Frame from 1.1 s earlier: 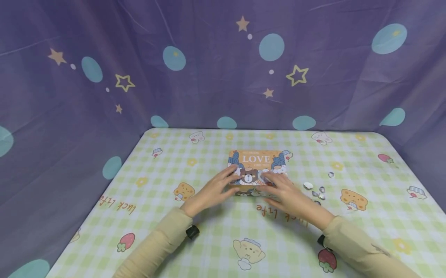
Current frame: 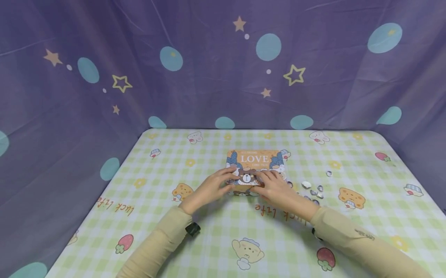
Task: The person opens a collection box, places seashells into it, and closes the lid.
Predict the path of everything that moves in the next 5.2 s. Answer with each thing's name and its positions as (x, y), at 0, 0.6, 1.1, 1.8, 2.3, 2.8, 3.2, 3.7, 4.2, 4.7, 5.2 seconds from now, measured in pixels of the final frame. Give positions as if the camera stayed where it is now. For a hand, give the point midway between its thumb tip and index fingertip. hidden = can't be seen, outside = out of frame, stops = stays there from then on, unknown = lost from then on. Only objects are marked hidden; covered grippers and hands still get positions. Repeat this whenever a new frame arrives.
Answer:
bear-print tin box with hinged lid: (255, 173) (255, 172) (255, 172) (255, 172) (255, 173) (255, 170) (255, 166) stops
left hand: (232, 182) (232, 182) (232, 183) (230, 178) (227, 162) (226, 144) (225, 132) (222, 127) (222, 130) (223, 134) (224, 140)
right hand: (250, 191) (250, 192) (251, 192) (251, 183) (251, 164) (253, 143) (266, 132) (277, 122) (278, 128) (276, 135) (275, 141)

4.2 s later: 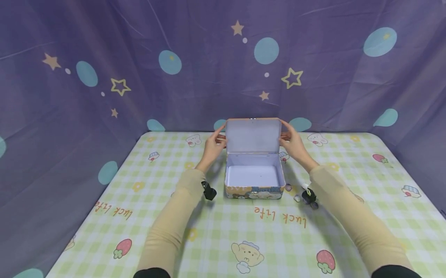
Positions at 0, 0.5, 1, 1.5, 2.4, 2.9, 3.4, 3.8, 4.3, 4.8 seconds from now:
left hand: (221, 132) (222, 137) (223, 143) (224, 144) (222, 155) (224, 165) (224, 168) stops
right hand: (276, 130) (274, 137) (274, 143) (274, 145) (287, 147) (298, 156) (311, 164) (318, 169) (320, 173) (320, 175)

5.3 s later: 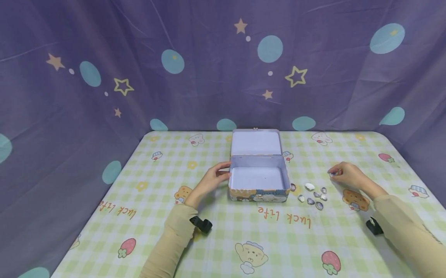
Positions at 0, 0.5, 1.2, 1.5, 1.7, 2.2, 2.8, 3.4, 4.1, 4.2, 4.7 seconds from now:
small purple and white seashell: (332, 175) (332, 174) (316, 165) (308, 163) (302, 161) (290, 158) (278, 154) (269, 151) (259, 155) (257, 156) (253, 159)
right hand: (325, 174) (324, 174) (309, 166) (300, 164) (295, 162) (284, 159) (270, 156) (261, 154) (252, 158) (251, 159) (248, 161)

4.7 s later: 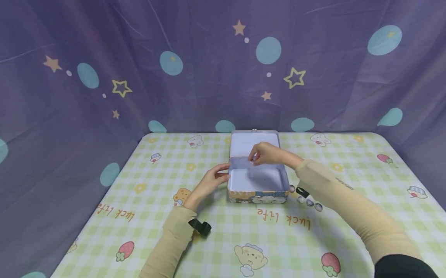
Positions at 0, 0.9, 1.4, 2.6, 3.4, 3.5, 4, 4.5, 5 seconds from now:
small purple and white seashell: (252, 161) (255, 175) stops
right hand: (247, 162) (253, 163) (269, 162) (304, 174) (315, 186) (316, 187) (317, 190) (316, 192) (315, 193)

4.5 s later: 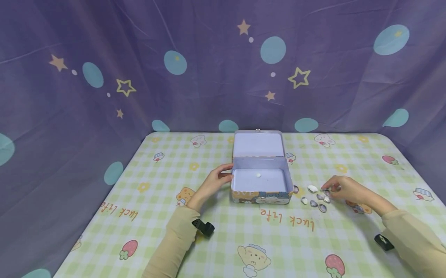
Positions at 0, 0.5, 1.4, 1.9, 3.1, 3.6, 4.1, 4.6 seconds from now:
small purple seashell: (327, 192) (327, 193) (327, 192) (323, 184) (304, 170) (295, 165) (286, 163) (279, 163)
right hand: (320, 193) (319, 194) (319, 193) (317, 186) (298, 171) (289, 166) (280, 165) (273, 165)

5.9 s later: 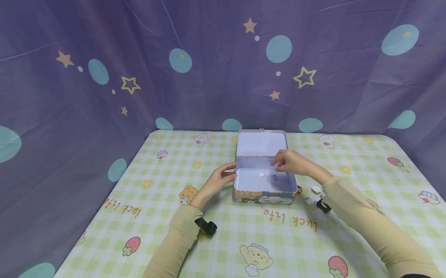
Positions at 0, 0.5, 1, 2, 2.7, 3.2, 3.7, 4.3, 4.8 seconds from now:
right hand: (269, 168) (278, 165) (292, 170) (306, 181) (307, 187) stops

